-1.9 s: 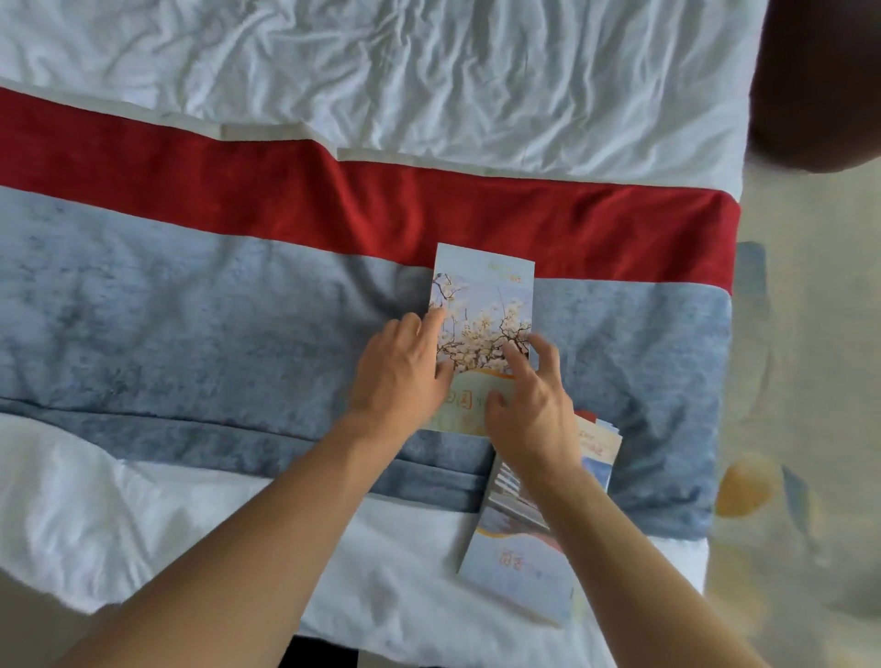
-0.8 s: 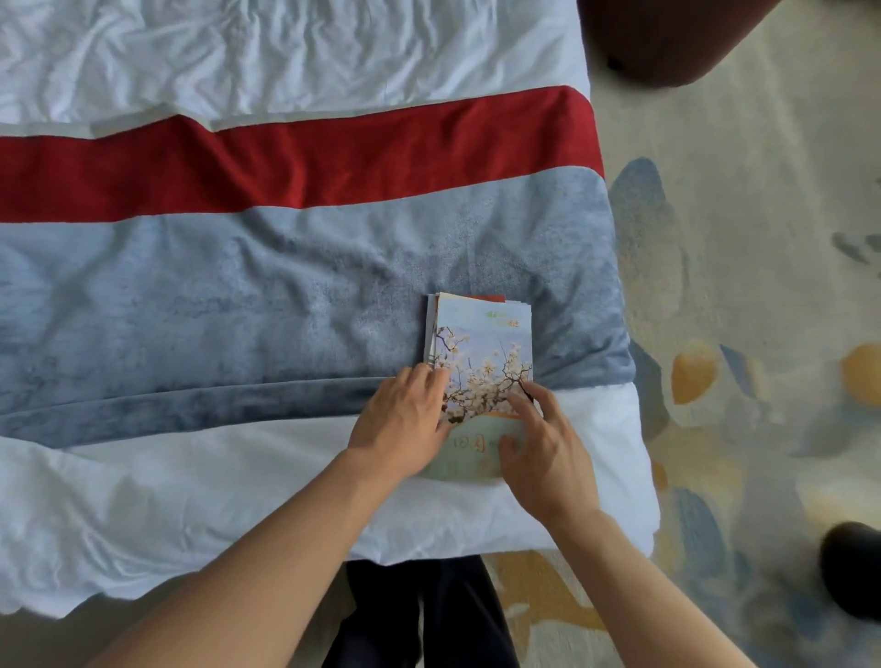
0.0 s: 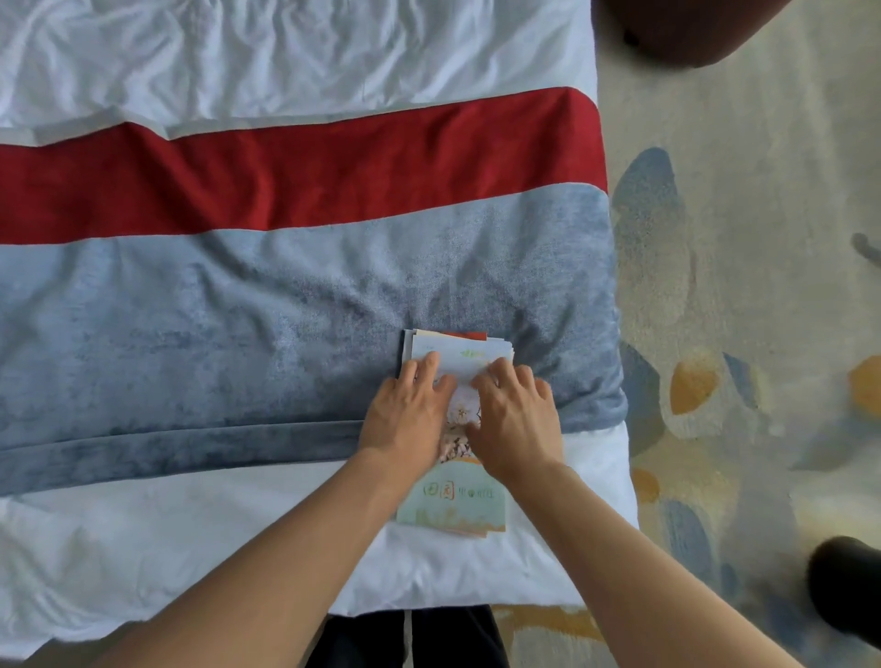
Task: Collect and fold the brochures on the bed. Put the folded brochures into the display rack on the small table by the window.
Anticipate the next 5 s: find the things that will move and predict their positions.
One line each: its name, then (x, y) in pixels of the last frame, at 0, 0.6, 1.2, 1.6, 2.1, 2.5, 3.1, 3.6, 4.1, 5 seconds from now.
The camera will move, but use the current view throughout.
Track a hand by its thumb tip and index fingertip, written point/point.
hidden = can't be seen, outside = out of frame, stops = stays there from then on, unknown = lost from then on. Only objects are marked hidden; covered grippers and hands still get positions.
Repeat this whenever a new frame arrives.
stack of brochures with blossom cover: (457, 432) (457, 429) (457, 430) (452, 391) (452, 337) (461, 329) (443, 352) (435, 359) (365, 83) hidden
red leaflet: (468, 335) (469, 335) (470, 335) (457, 294) hidden hidden hidden (446, 246) hidden hidden
left hand: (438, 425)/(447, 382) (440, 422)/(448, 379) (447, 416)/(396, 372) (404, 368)/(384, 343) (406, 355)/(393, 326) (404, 349)/(403, 298) (398, 337)/(371, 280) (388, 343)/(382, 287) (246, 31)/outside unknown
right hand: (472, 418)/(477, 385) (461, 387)/(477, 338) (484, 429)/(504, 411) (485, 392)/(507, 369) (474, 372)/(498, 337) (479, 362)/(505, 332) (483, 341)/(512, 296) (476, 360)/(503, 292) (462, 86)/outside unknown

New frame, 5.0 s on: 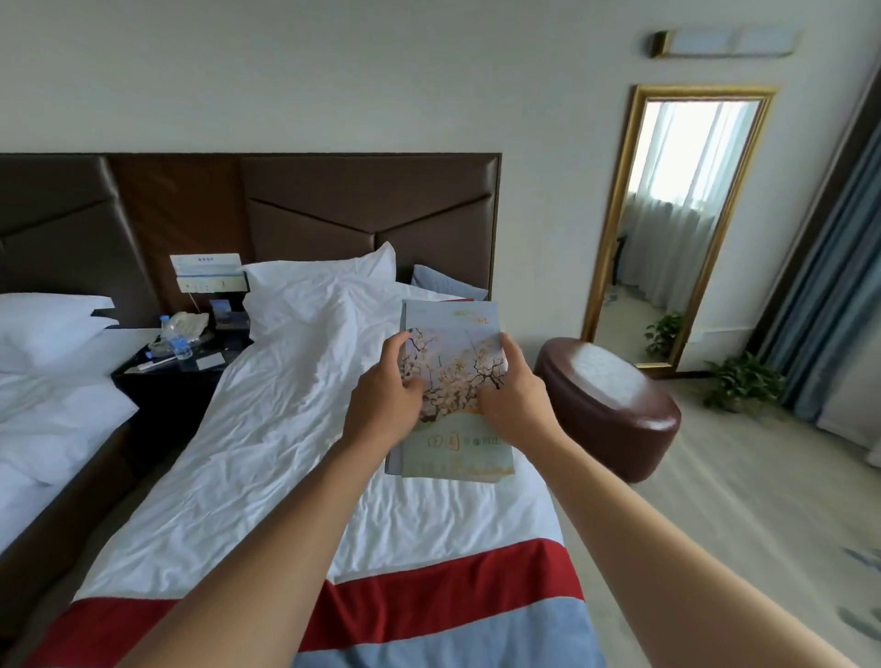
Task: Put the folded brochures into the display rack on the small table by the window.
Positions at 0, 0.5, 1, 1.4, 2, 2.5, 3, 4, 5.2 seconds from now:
stack of brochures with blossom cover: (453, 390) (629, 408) outside outside outside outside outside outside outside
left hand: (418, 374)/(413, 332) (591, 381)/(590, 335) outside outside outside outside outside outside outside
right hand: (492, 384)/(504, 329) (683, 412)/(709, 351) outside unknown

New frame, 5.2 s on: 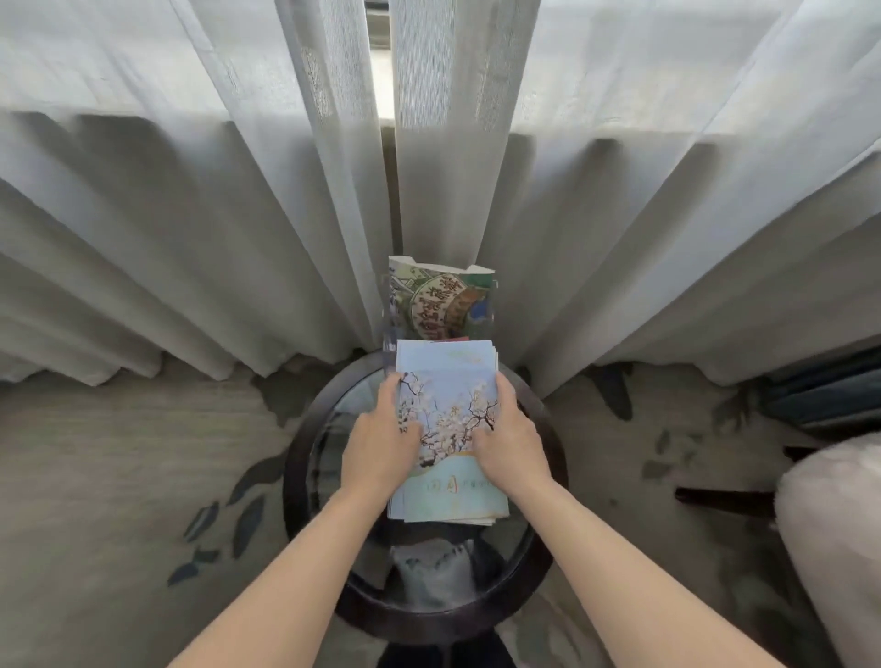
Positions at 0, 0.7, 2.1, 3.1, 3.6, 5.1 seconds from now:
stack of brochures with blossom cover: (447, 430) (426, 486) (438, 489) (437, 437) (438, 439) (445, 302)
left hand: (414, 419)/(395, 368) (400, 485)/(385, 442) (401, 470)/(404, 456) (404, 447)/(398, 412) (403, 451)/(398, 414) (405, 314)/(402, 289)
right hand: (483, 423)/(497, 367) (452, 486)/(467, 438) (464, 480)/(475, 470) (455, 454)/(468, 424) (461, 455)/(465, 434) (478, 321)/(482, 303)

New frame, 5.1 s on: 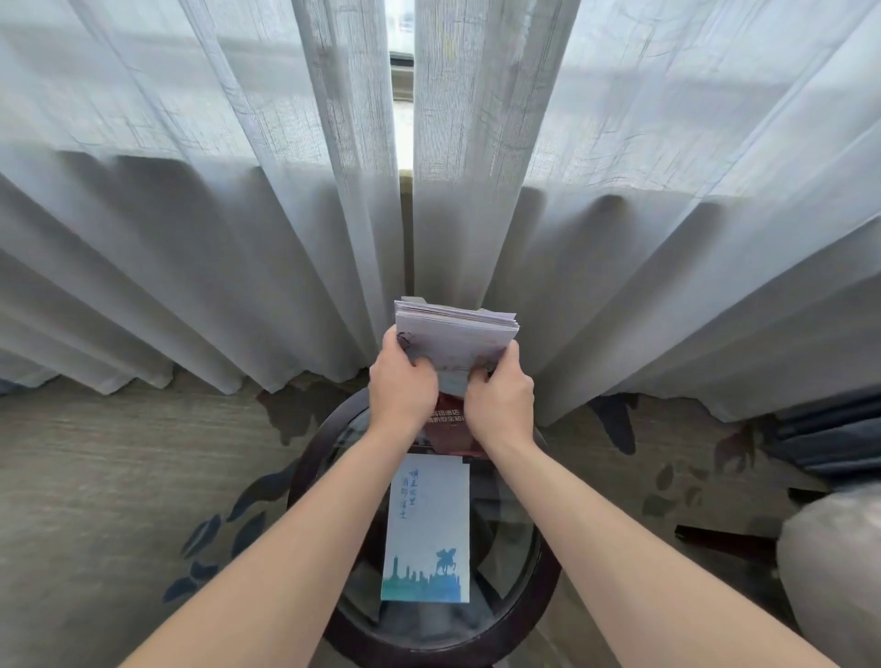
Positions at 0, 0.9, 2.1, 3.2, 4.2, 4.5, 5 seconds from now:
stack of brochures with blossom cover: (453, 346) (468, 327) (448, 409) (432, 386) (446, 363) (449, 361) (433, 366)
red leaflet: (449, 421) (453, 411) (451, 482) (419, 542) (431, 520) stops
left hand: (414, 357)/(412, 331) (432, 327)/(423, 302) (421, 416)/(419, 399) (392, 499)/(399, 496) (403, 370)/(408, 369) (405, 365)/(409, 363) (394, 369)/(398, 365)
right hand: (483, 366)/(489, 348) (498, 336)/(500, 318) (482, 398)/(480, 395) (466, 387)/(461, 375) (480, 362)/(475, 350) (486, 362)/(481, 355) (466, 361)/(465, 358)

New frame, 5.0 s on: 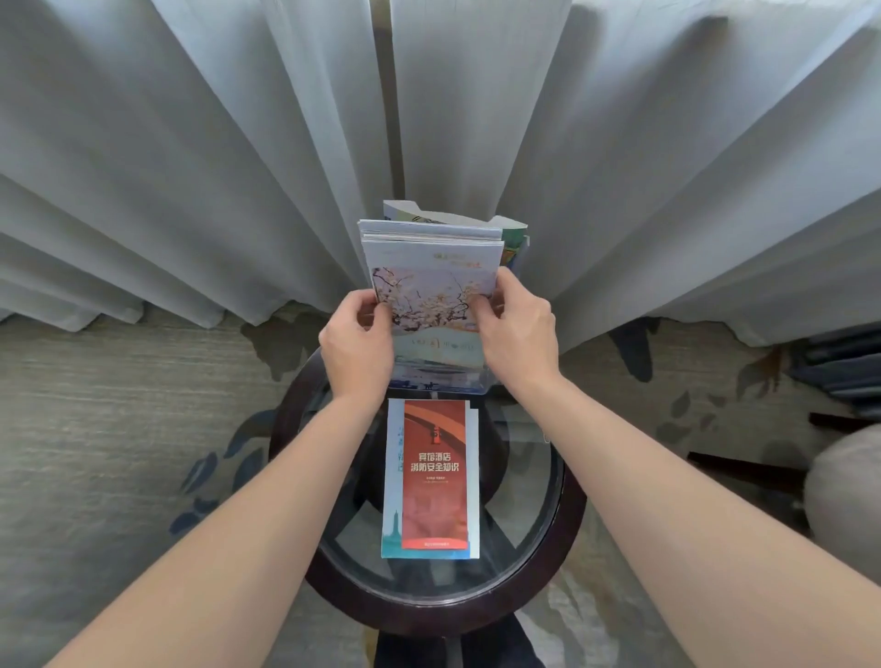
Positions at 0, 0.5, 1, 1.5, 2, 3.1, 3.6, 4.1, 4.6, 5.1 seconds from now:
stack of brochures with blossom cover: (432, 296) (442, 303) (448, 316) (463, 326) (473, 330) (471, 318) stops
red leaflet: (435, 474) (435, 474) (435, 474) (435, 474) (435, 474) (435, 474) (446, 461) (447, 400) (449, 364) (472, 180)
white and blue skyline booklet: (395, 479) (395, 479) (395, 479) (395, 479) (395, 479) (406, 473) (410, 453) (445, 382) (450, 310) (485, 59)
left hand: (380, 302)/(386, 297) (390, 313)/(391, 313) (393, 327)/(394, 321) (416, 328)/(402, 300) (430, 334)/(400, 294) (416, 453)/(372, 436) (418, 432)/(406, 426) (413, 395)/(404, 389) (413, 341)/(401, 338) (419, 138)/(402, 128)
right hand: (476, 290)/(475, 286) (481, 306)/(487, 304) (486, 315)/(492, 317) (493, 318)/(507, 312) (502, 323)/(516, 300) (458, 460)/(468, 457) (476, 441)/(491, 438) (486, 393)/(497, 378) (496, 341)/(506, 336) (551, 154)/(560, 159)

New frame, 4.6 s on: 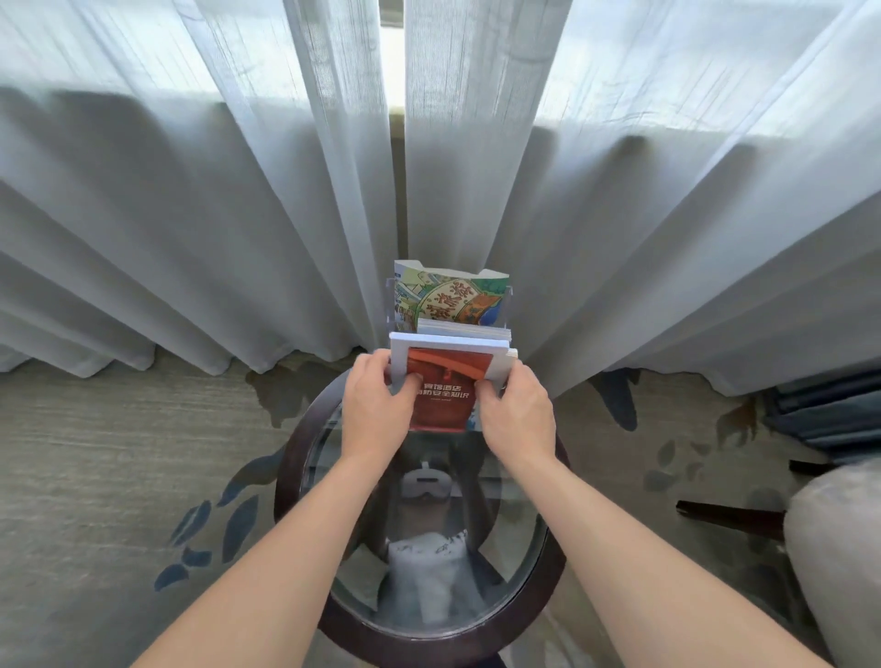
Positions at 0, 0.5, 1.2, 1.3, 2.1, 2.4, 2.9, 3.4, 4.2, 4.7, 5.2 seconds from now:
red leaflet: (445, 390) (462, 236) (467, 265) (472, 271) (452, 301) (447, 307) (450, 309) (452, 304) (460, 305) (472, 307) (461, 307)
white and blue skyline booklet: (446, 343) (470, 155) (476, 204) (480, 211) (457, 277) (454, 287) stops
left hand: (415, 370)/(405, 367) (425, 214)/(414, 208) (436, 247)/(427, 241) (440, 256)/(431, 252) (423, 303)/(418, 304) (421, 306)/(412, 304) (419, 305)/(417, 299) (428, 314)/(409, 303) (441, 326)/(421, 296) (435, 301)/(440, 303) (438, 309)/(420, 296)
right hand: (484, 371)/(492, 367) (519, 226)/(527, 229) (507, 260)/(512, 261) (512, 262)/(518, 266) (490, 308)/(497, 314) (490, 307)/(495, 307) (506, 311)/(503, 304) (506, 322)/(500, 310) (488, 326)/(494, 301) (502, 314)/(505, 297) (514, 322)/(518, 312)

